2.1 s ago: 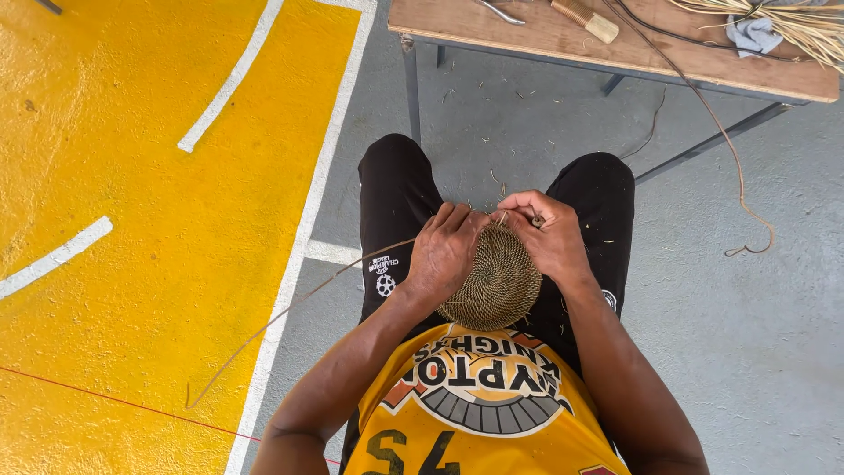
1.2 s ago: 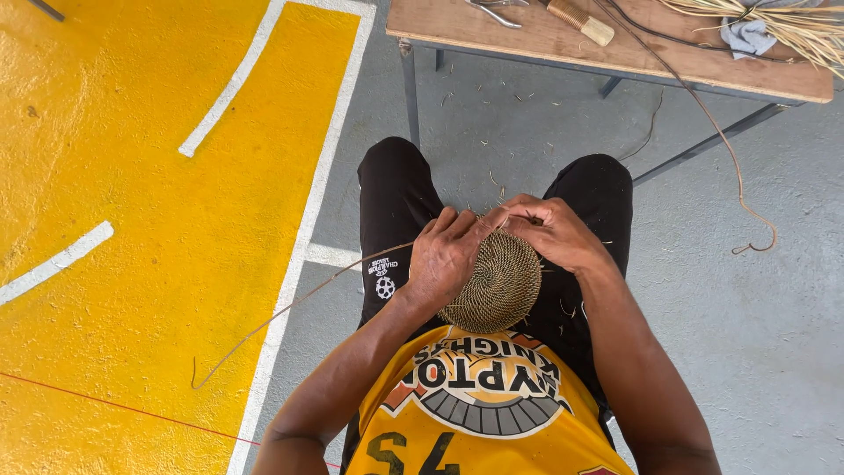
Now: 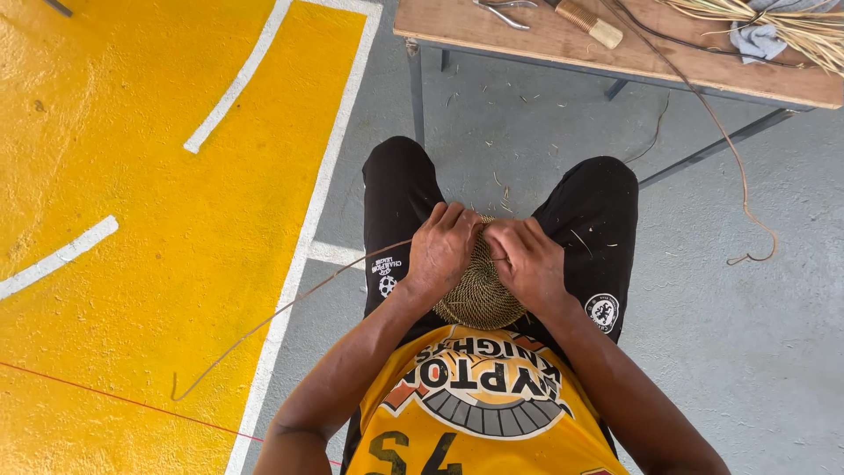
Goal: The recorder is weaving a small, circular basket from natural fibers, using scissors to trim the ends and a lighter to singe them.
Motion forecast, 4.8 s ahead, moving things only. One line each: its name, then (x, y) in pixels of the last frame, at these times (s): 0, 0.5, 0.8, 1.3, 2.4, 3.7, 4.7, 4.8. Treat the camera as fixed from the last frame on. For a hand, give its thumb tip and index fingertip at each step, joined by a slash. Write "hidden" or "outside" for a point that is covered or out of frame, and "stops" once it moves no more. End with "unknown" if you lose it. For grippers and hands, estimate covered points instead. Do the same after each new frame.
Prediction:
small round woven basket: (480, 280) (488, 280) (489, 279) (493, 279) (486, 277) (452, 223) stops
blue-handled awl: hidden (520, 216) (526, 225) (531, 222) hidden (542, 286) (554, 299) (553, 299)
left hand: (475, 227)/(472, 221) (483, 231)/(472, 228) (484, 229)/(474, 227) (477, 230)/(477, 221) (473, 229)/(474, 210) (455, 190)/(463, 188) (448, 190)/(450, 188) (449, 190)/(450, 188)
right hand: (488, 237)/(492, 233) (491, 213)/(494, 192) (491, 224)/(489, 208) (496, 226)/(492, 211) (500, 222)/(499, 210) (532, 233)/(530, 218) (541, 242)/(537, 233) (540, 242)/(537, 233)

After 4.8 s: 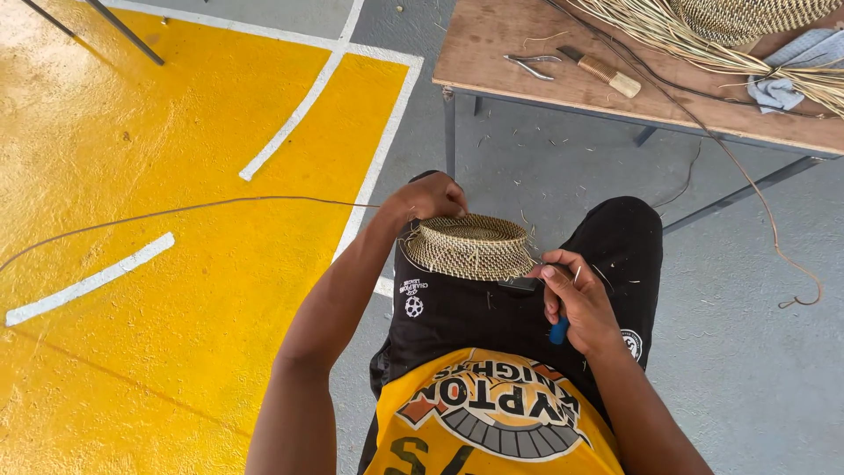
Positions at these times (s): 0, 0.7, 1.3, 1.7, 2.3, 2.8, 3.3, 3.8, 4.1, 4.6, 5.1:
small round woven basket: (470, 248) (485, 224) (492, 252) (489, 253) (473, 298) (476, 307) stops
large woven basket: (752, 16) (752, 16) (752, 16) (752, 16) (752, 16) outside outside outside outside stops
blue-handled awl: (559, 326) (551, 301) (554, 270) (550, 283) hidden hidden (798, 119) hidden hidden hidden hidden
left hand: (462, 217)/(463, 214) (432, 207)/(438, 193) (460, 296)/(468, 286) (462, 291)/(465, 282) (449, 255)/(448, 249) (459, 260)/(458, 255) stops
right hand: (547, 269)/(545, 260) (537, 255)/(532, 237) (557, 230)/(547, 223) (548, 239)/(536, 231) (573, 244)/(566, 244) (729, 15)/outside (813, 26)/(836, 17) (764, 28)/(791, 9) (748, 40)/(774, 17) stops

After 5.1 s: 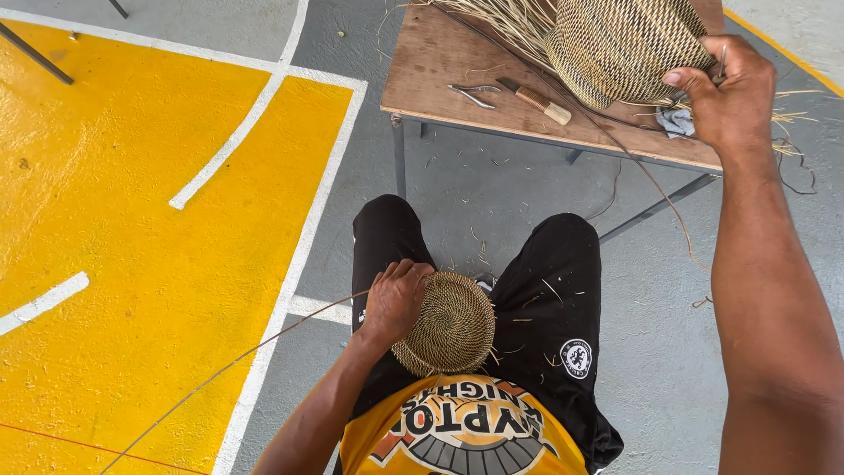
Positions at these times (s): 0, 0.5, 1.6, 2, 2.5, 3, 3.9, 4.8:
small round woven basket: (446, 325) (447, 319) (440, 261) (437, 271) (438, 272) (436, 269) (450, 319) (458, 324)
large woven basket: (626, 47) (647, 29) (640, 61) (640, 61) (640, 61) (640, 61) hidden hidden
left hand: (423, 281)/(429, 269) (417, 277)/(424, 266) (410, 286)/(404, 273) (408, 299)/(397, 287) (411, 302)/(400, 292) (415, 289)/(402, 280) (453, 269)/(454, 265) (465, 276)/(450, 275)
right hand: (672, 77)/(689, 62) (678, 19)/(714, 27) (480, 278)/(498, 243) (485, 290)/(496, 257) (482, 292)/(493, 259) (474, 296)/(494, 254) (467, 285)/(474, 272) (472, 269)/(471, 265)

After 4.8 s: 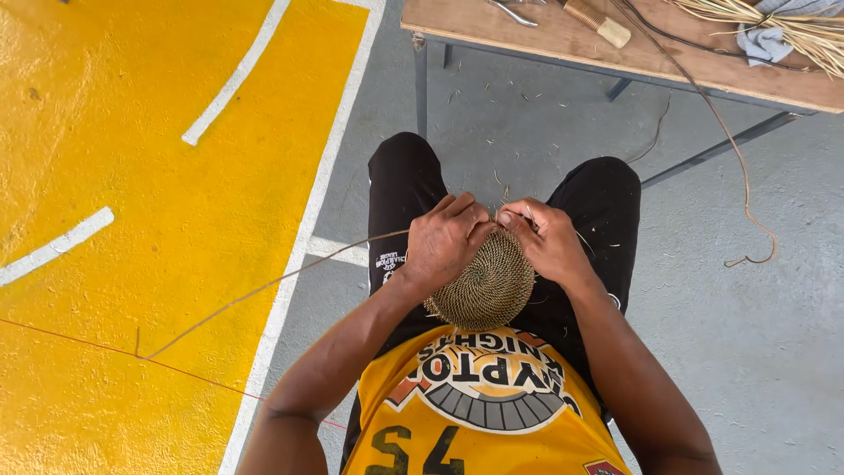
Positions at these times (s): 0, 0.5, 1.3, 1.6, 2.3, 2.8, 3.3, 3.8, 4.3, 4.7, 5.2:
small round woven basket: (483, 277) (474, 281) (474, 281) (478, 277) (478, 279) (485, 279) (474, 268) (480, 258) (480, 264) stops
blue-handled awl: hidden hidden hidden hidden hidden hidden (588, 237) (481, 295) (480, 281) stops
left hand: (493, 227)/(477, 225) (476, 225)/(479, 215) (464, 227)/(471, 198) (473, 231)/(462, 225) (478, 234)/(472, 217) (488, 231)/(484, 224) (476, 217)/(476, 213) (479, 215)/(477, 209) (477, 218)/(477, 211) (481, 221)/(481, 214) (485, 222)/(485, 216)
right hand: (500, 220)/(499, 216) (490, 233)/(500, 229) (487, 236)/(494, 230) (495, 230)/(500, 225) (494, 233)/(499, 230) (500, 226)/(503, 227) (563, 232)/(580, 218) (486, 264)/(482, 264) (487, 247)/(476, 251) (489, 243)/(473, 248) (493, 241)/(478, 244)

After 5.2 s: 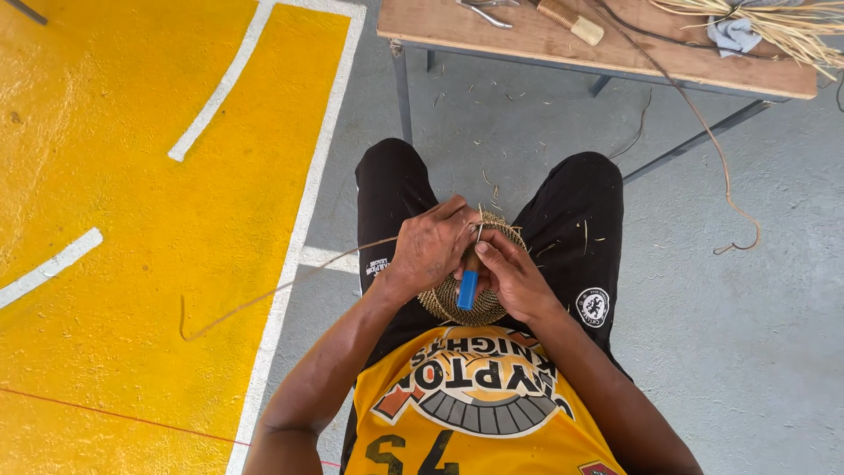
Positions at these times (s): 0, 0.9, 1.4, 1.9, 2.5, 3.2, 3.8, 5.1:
small round woven basket: (472, 268) (482, 269) (480, 272) (484, 271) (495, 271) stops
blue-handled awl: (470, 281) hidden hidden outside hidden hidden hidden hidden
wooden-handled knife: (568, 18) (568, 18) outside outside (606, 38) (737, 5) (725, 36) (598, 245)
tied bundle of pale fibers: (758, 18) (758, 18) (758, 18) (758, 18) outside outside (668, 20) (670, 6)
single pale fiber strip: hidden hidden hidden hidden hidden (384, 94) (377, 129) (508, 207)
left hand: (471, 226)/(471, 219) (472, 219)/(473, 212) (467, 225)/(469, 216) (468, 228)/(470, 214) (538, 116)/(529, 99) (422, 85)/(433, 83) (358, 145)/(365, 155) (502, 219)/(495, 211)
right hand: (481, 244)/(466, 247) (586, 60)/(587, 60) outside outside (593, 83)/(599, 90) (675, 45)/(678, 33) (661, 70)/(663, 70) (531, 225)/(525, 194)

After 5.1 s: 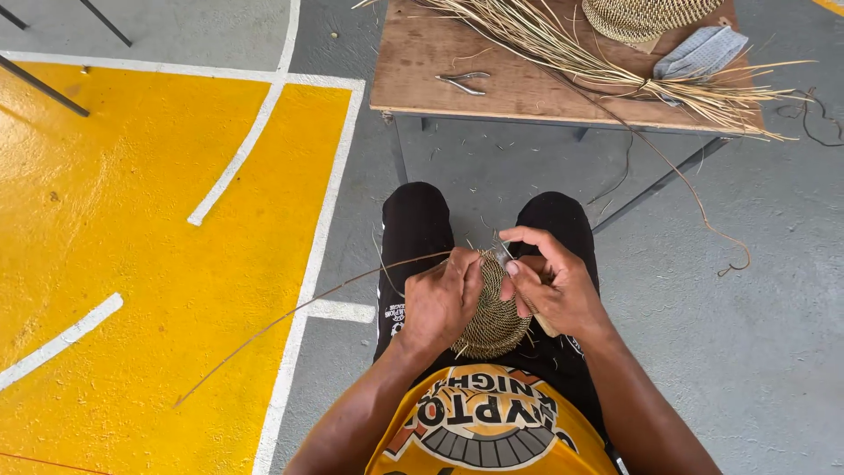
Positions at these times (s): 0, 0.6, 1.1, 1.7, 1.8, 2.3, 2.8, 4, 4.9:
wooden-handled knife: (530, 293) (539, 290) (533, 273) (532, 288) (537, 283) (540, 292) (520, 303) (529, 295) (541, 304)
single pale fiber strip: (483, 253) (484, 251) (484, 253) (506, 289) (506, 286) (500, 298) (489, 267) (486, 265) (460, 241)
left hand: (478, 264)/(471, 258) (469, 263)/(465, 256) (473, 263)/(482, 276) (486, 289)/(494, 307) (484, 290)/(492, 308) (479, 298)/(485, 316) (480, 275)/(482, 288) (476, 280)/(471, 275) (447, 255)/(449, 262)
right hand: (506, 268)/(499, 240) (521, 256)/(517, 241) (515, 273)/(506, 260) (516, 287)/(514, 268) (520, 287)/(518, 270) (529, 290)/(524, 275) (502, 282)/(490, 260) (507, 268)/(503, 254) (516, 269)/(500, 246)

